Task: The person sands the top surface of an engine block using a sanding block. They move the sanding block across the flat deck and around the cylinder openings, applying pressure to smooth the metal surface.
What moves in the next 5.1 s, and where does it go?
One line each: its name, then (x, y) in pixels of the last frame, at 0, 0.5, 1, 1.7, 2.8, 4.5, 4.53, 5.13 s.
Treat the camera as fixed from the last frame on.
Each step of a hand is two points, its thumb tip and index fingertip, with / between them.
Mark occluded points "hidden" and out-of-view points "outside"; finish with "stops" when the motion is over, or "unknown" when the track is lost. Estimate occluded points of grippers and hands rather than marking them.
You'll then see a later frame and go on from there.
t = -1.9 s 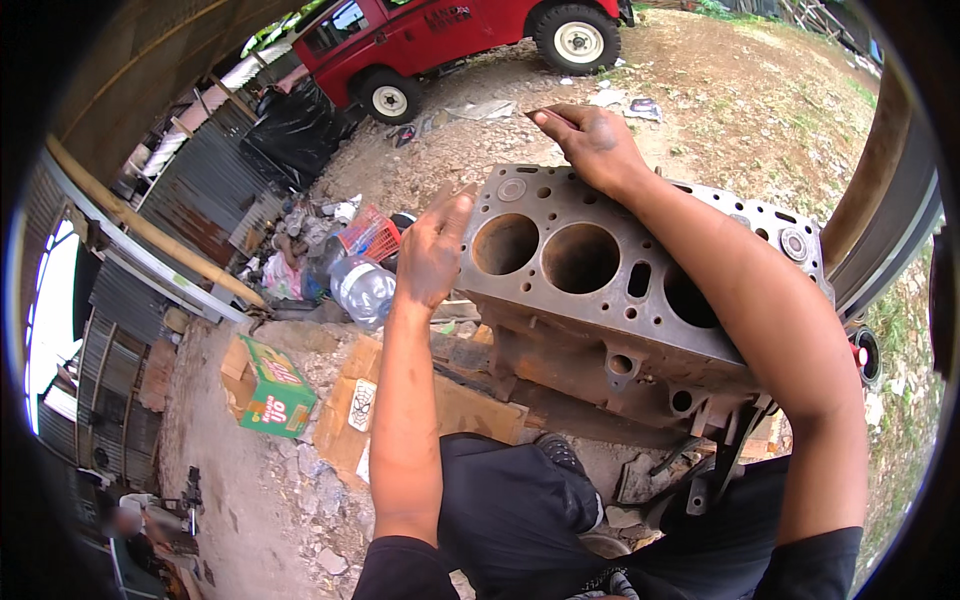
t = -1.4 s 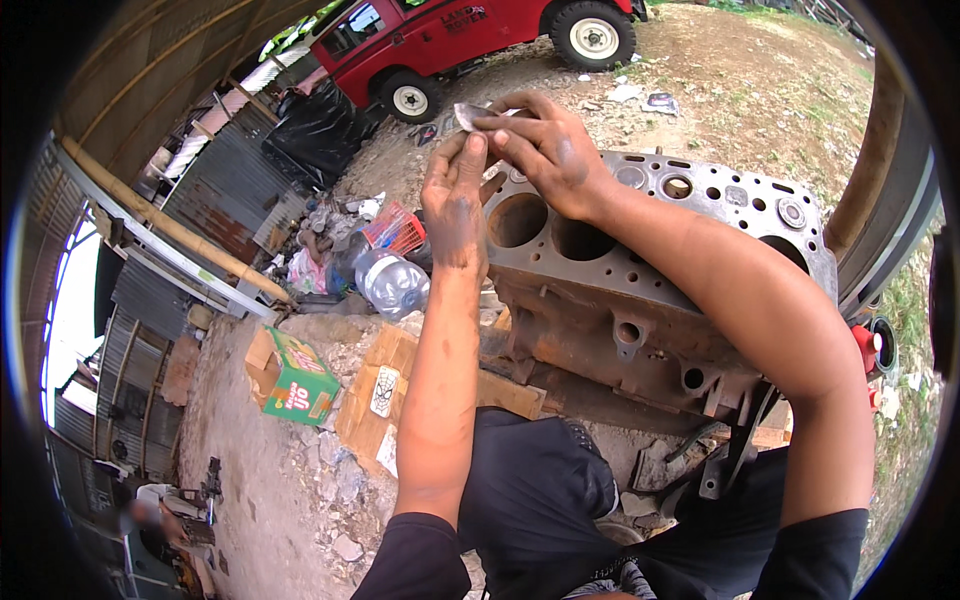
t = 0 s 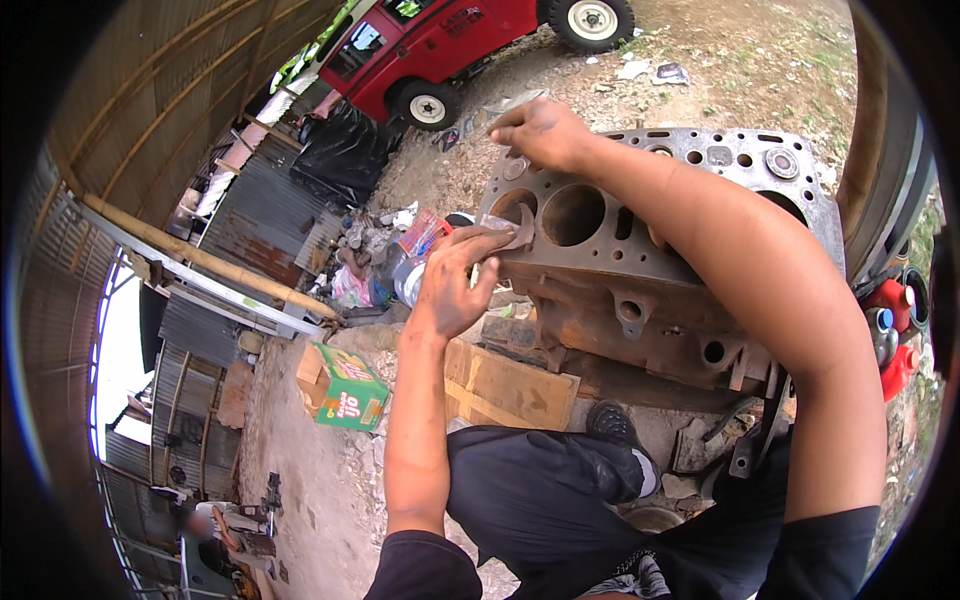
reddish-brown piece of sandpaper: (510, 229) (517, 218) (510, 216) (523, 219) (524, 204) (534, 220) (534, 221) (527, 224)
left hand: (498, 257)/(513, 231) (512, 213)/(508, 216) (504, 208)/(495, 221) (530, 213)/(512, 230) (523, 159)/(523, 231) (534, 189)/(517, 249) (543, 197)/(516, 248) (531, 194)/(507, 249)
right hand: (493, 142)/(492, 141) (520, 113)/(520, 109) (513, 112)/(517, 112) (513, 103)/(518, 109) (506, 105)/(513, 90) (505, 85)/(533, 133) stops

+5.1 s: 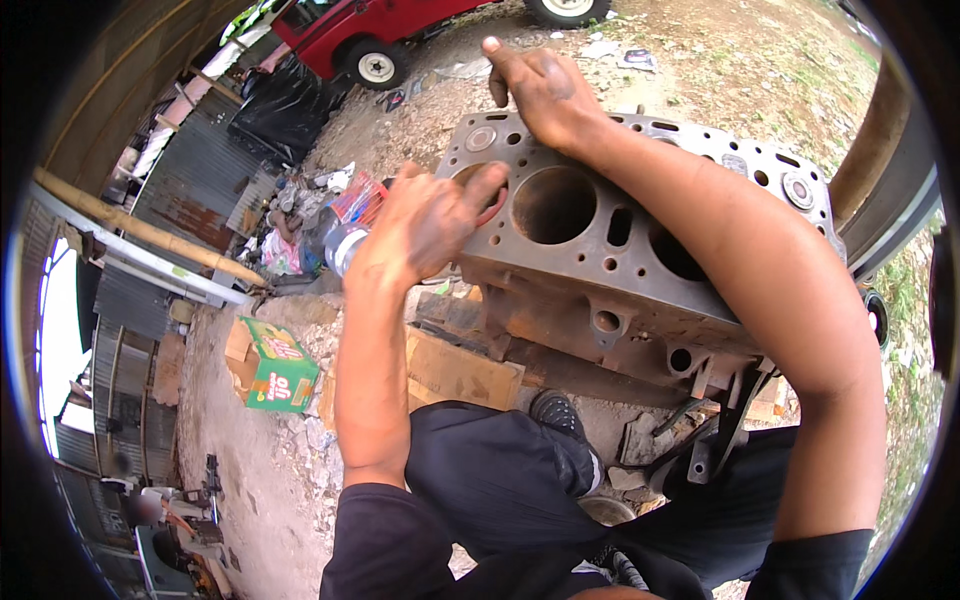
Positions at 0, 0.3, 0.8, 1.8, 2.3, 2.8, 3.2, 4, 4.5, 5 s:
reddish-brown piece of sandpaper: (492, 206) (482, 198) (487, 202) (489, 178) (421, 144) (474, 143) (465, 167) (462, 180) (475, 185) (493, 171)
left hand: (505, 171)/(463, 232) (458, 141)/(488, 215) (501, 166)/(450, 233) (488, 168)/(486, 203) (395, 150)/(415, 154) (374, 153)/(414, 143) (385, 172)/(420, 144) (385, 181)/(399, 157) stops
right hand: (484, 39)/(508, 99) (478, 43)/(511, 102) (476, 55)/(520, 105) (467, 71)/(501, 99) (444, 112)/(447, 81) (460, 144)/(482, 135) (456, 185)/(480, 183) (471, 192)/(482, 188) (469, 183)/(451, 132) (472, 172)/(460, 136)

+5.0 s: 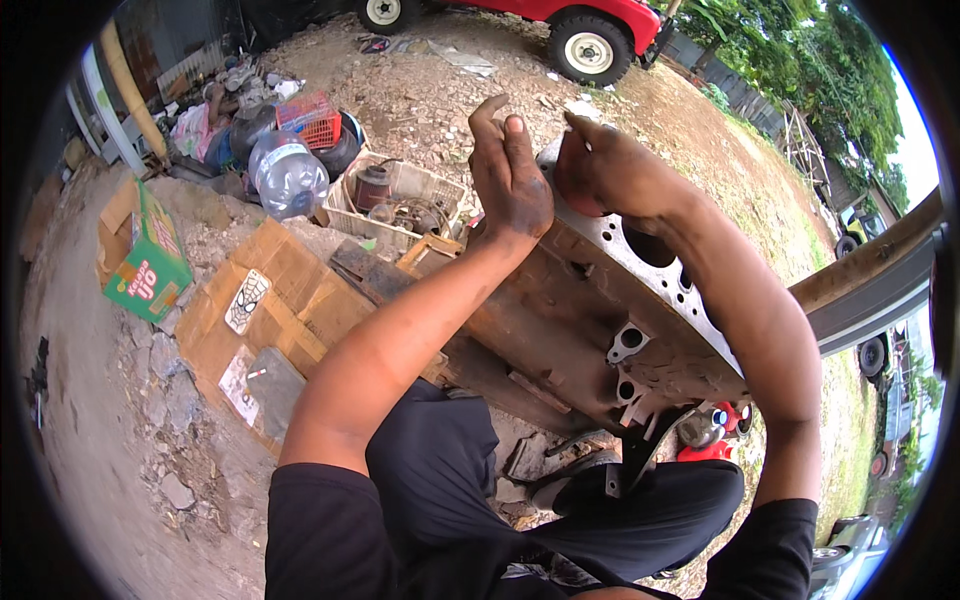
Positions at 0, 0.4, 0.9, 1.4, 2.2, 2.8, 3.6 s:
reddish-brown piece of sandpaper: (576, 174) (577, 173) (608, 162) (711, 174) (694, 172) (737, 167) (581, 253)
left hand: (512, 117)/(511, 101) (513, 116)/(510, 103) (511, 119)/(510, 106) (509, 148)/(519, 126) (505, 172)/(500, 126) (509, 171)/(514, 131) (513, 160)/(516, 122)
right hand: (569, 164)/(557, 126) (572, 163)/(566, 120) (613, 153)/(603, 89) (726, 168)/(756, 145) (723, 173)/(738, 149) (720, 171)/(719, 155) (590, 258)/(567, 201)

